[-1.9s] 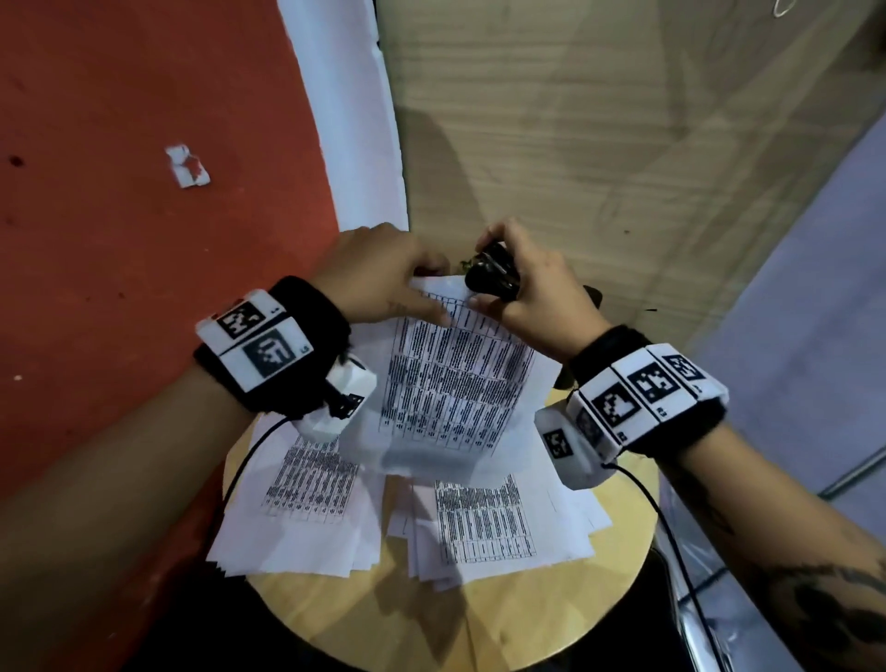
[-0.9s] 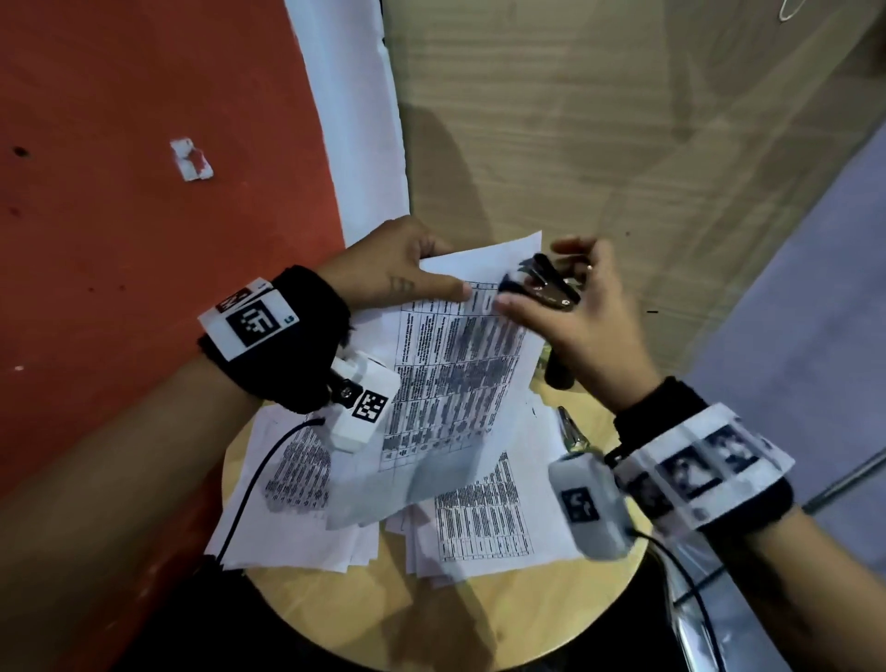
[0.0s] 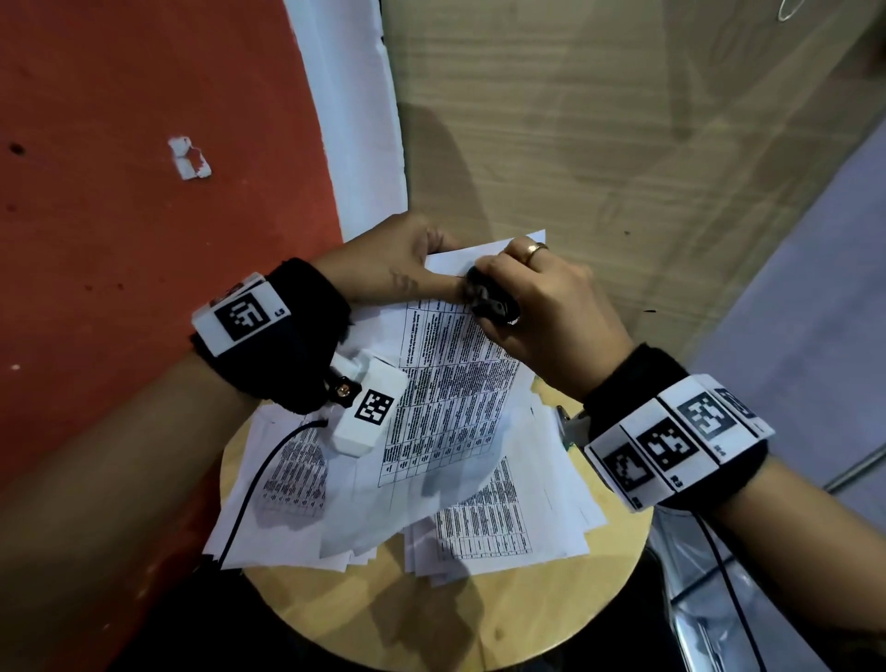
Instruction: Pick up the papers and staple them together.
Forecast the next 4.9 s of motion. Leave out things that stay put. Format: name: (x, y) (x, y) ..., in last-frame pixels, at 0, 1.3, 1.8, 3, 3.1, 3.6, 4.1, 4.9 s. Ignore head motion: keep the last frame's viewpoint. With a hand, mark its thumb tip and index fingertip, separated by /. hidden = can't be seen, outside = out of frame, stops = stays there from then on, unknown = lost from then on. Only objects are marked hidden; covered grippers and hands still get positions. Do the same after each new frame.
small black staple remover: (491, 298) (514, 288) (538, 345) (482, 446) (493, 469) (512, 496) stops
printed sheets with large table: (436, 388) (459, 386) (453, 365) (302, 423) (296, 439) (324, 443) (350, 432) (350, 432)
left hand: (480, 298)/(484, 295) (480, 286)/(488, 282) (450, 269)/(447, 271) (256, 426)/(248, 419) (248, 443)/(237, 440) (332, 450)/(305, 414) (441, 443)/(414, 453) (435, 449)/(408, 442)
right hand: (483, 317)/(482, 284) (483, 298)/(496, 270) (503, 362)/(519, 328) (474, 443)/(477, 441) (480, 464)/(483, 467) (498, 492)/(503, 492) stops

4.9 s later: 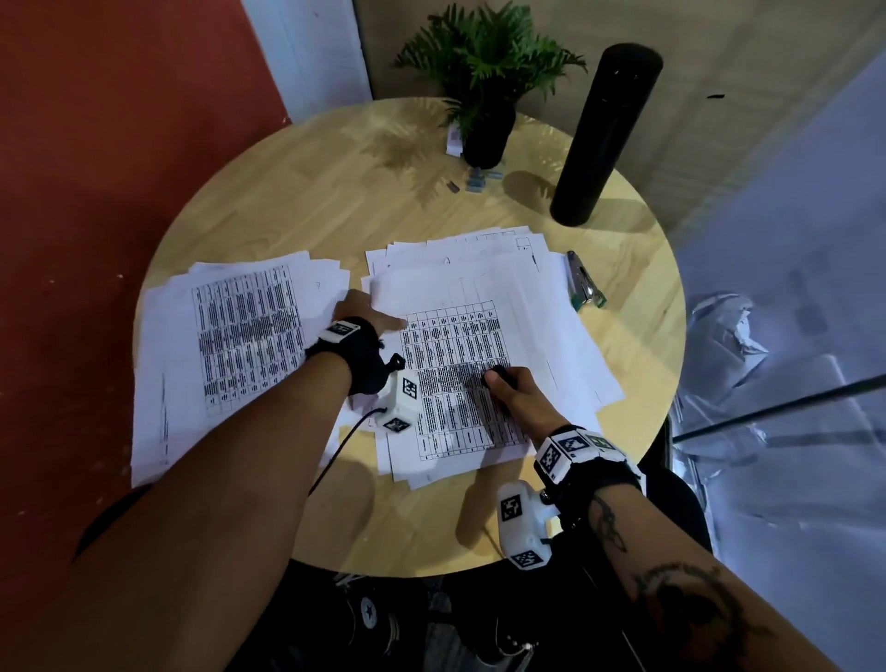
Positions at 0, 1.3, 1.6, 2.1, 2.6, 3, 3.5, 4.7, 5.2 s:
small black staple remover: (501, 376) (523, 354) (558, 263) (624, 192) (770, 91) (849, 43) outside hidden hidden
printed sheets with dark table and wide margin: (458, 366) (462, 354) (457, 332) (442, 263) (428, 205) (419, 275) (360, 284) (335, 373) (303, 374)
left hand: (406, 320)/(372, 311) (406, 318)/(399, 300) (387, 300)/(392, 276) (363, 211)/(359, 184) unknown
right hand: (483, 371)/(496, 368) (509, 356)/(510, 349) (558, 272)/(556, 251) (670, 235)/(618, 165) outside/(741, 32) unknown

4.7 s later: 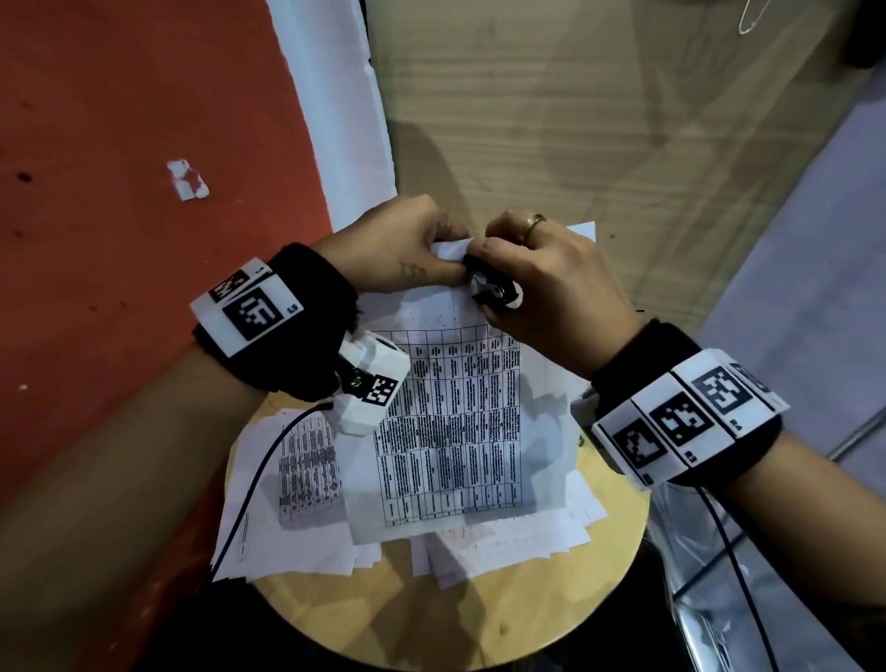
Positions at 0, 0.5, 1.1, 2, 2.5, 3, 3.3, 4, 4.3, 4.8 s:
small black staple remover: (493, 284) (483, 284) (485, 287) (507, 283) (512, 284) (524, 270) (520, 291) (524, 283) (546, 287) (497, 280)
printed sheets with dark table and wide margin: (460, 395) (449, 396) (451, 399) (462, 400) (467, 397) (461, 399) (440, 371) (437, 345) (451, 353) (445, 374)
left hand: (474, 272)/(453, 276) (471, 282)/(454, 280) (478, 286)/(467, 278) (482, 290)/(481, 284) (481, 284)/(470, 279) (473, 275)/(454, 275) (450, 264)/(439, 264) (458, 274)/(437, 269) (473, 279)/(462, 280) (485, 268)/(443, 274)
right hand: (486, 292)/(477, 266) (475, 292)/(469, 270) (479, 302)/(473, 270) (474, 296)/(480, 264) (471, 299)/(485, 258) (481, 279)/(499, 244) (481, 309)/(504, 270) (509, 297)/(512, 268) (508, 292)/(534, 262) (489, 295)/(479, 249)

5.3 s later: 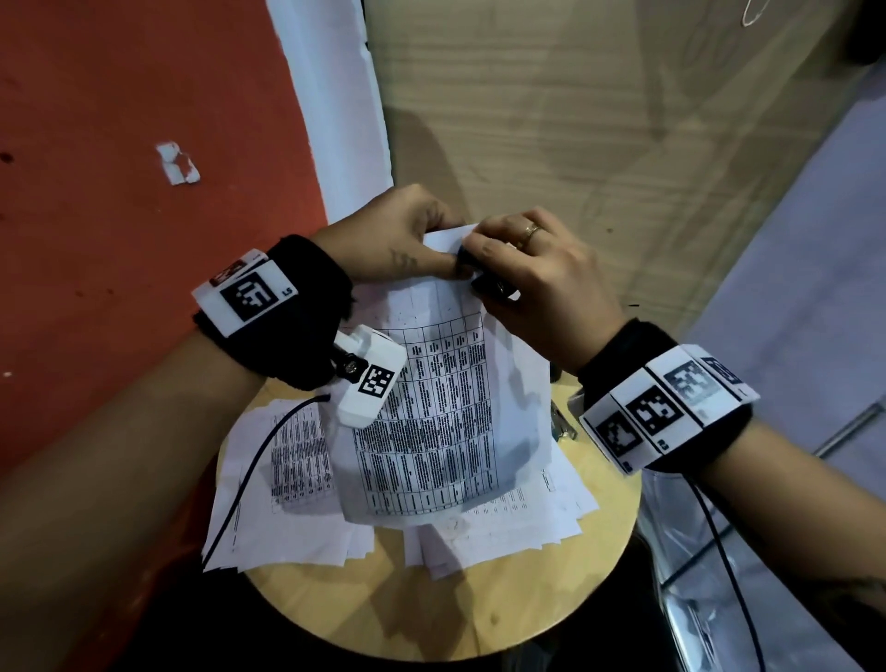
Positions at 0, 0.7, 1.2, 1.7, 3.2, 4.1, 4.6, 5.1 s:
small black staple remover: (489, 274) (503, 270) (519, 251) (511, 254) (537, 315) (507, 500) (507, 508) (503, 511)
printed sheets with dark table and wide margin: (436, 381) (438, 380) (441, 376) (437, 372) (435, 333) (297, 464) (302, 467) (304, 484)
left hand: (475, 274)/(459, 271) (485, 271)/(483, 266) (479, 250)/(482, 247) (493, 233)/(470, 239) (324, 301)/(329, 278) (265, 445)/(260, 430) (370, 414)/(358, 391) (440, 447)/(414, 441)
right hand: (486, 272)/(469, 253) (478, 273)/(481, 248) (475, 263)/(494, 225) (484, 263)/(496, 243) (512, 340)/(505, 301) (488, 516)/(511, 508) (492, 515)/(506, 507) (480, 520)/(506, 510)

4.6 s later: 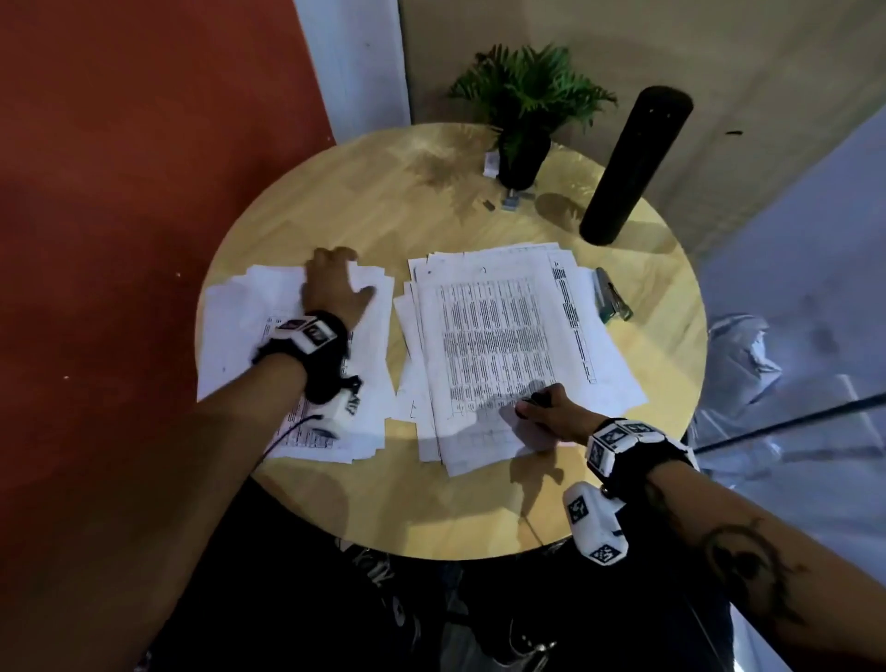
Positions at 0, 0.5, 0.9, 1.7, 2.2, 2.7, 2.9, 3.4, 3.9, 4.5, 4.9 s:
small black staple remover: (539, 400) (533, 403) (535, 403) (620, 288) (699, 218) (818, 206) (841, 216) (767, 175) (718, 46) (666, 48) (634, 56)
printed sheets with dark table and wide margin: (293, 353) (294, 375) stops
printed sheets with faint table and header: (498, 351) (498, 351) (501, 349) (510, 289) (506, 253) (544, 263) (549, 258) (542, 202) (503, 266) (476, 288) (467, 293)
left hand: (371, 291)/(353, 260) (460, 329)/(428, 319) (461, 318)/(430, 322) (453, 291)/(448, 278) (429, 243)/(415, 205) (532, 177)/(528, 133) (550, 143)/(514, 125) (559, 53)/(536, 37) (588, 26)/(541, 37) (629, 50)/(582, 51) (593, 59)/(555, 48)
right hand: (519, 407)/(538, 400) (506, 412)/(538, 403) (519, 415)/(533, 413) (610, 275)/(611, 279) (748, 226)/(684, 190) outside/(803, 159) outside/(822, 164) (686, 189)/(775, 132) (647, 124)/outside (624, 106)/outside (602, 95)/outside

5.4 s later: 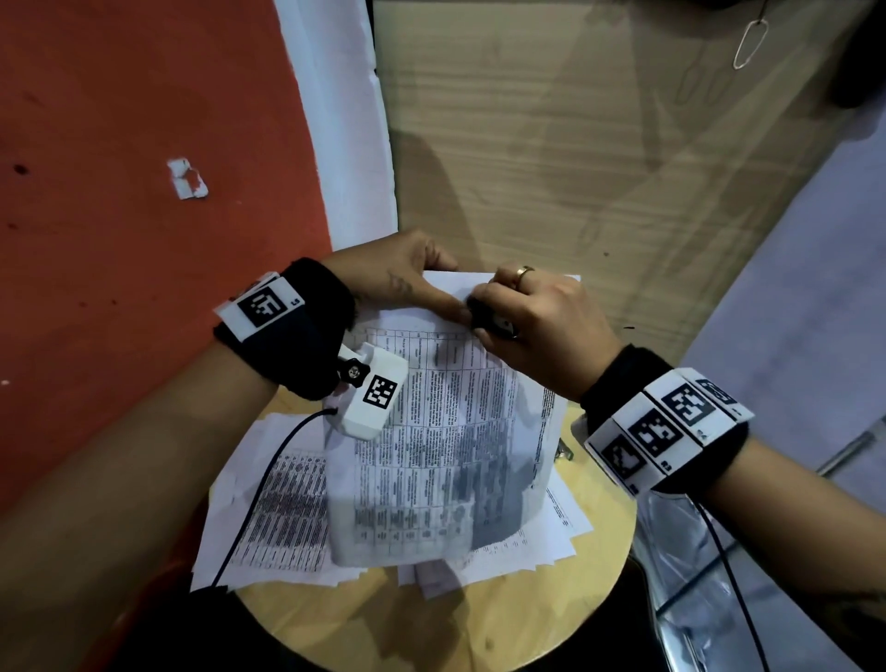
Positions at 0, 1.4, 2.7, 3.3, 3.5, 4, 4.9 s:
small black staple remover: (490, 316) (510, 309) (511, 301) (495, 303) (489, 301) (485, 303) (516, 290)
printed sheets with faint table and header: (440, 423) (436, 387) (440, 419) (436, 425) (429, 424) (427, 429) (455, 400)
left hand: (469, 319)/(462, 311) (449, 289)/(455, 293) (477, 297)/(465, 301) (483, 300)/(471, 302) (491, 298)/(475, 301) (480, 305)/(475, 303) (480, 286)/(479, 287)
right hand: (480, 322)/(482, 310) (487, 324)/(493, 294) (496, 318)/(494, 270) (488, 319)/(483, 287) (482, 317)/(483, 288) (472, 318)/(475, 284) (475, 298)/(493, 262)

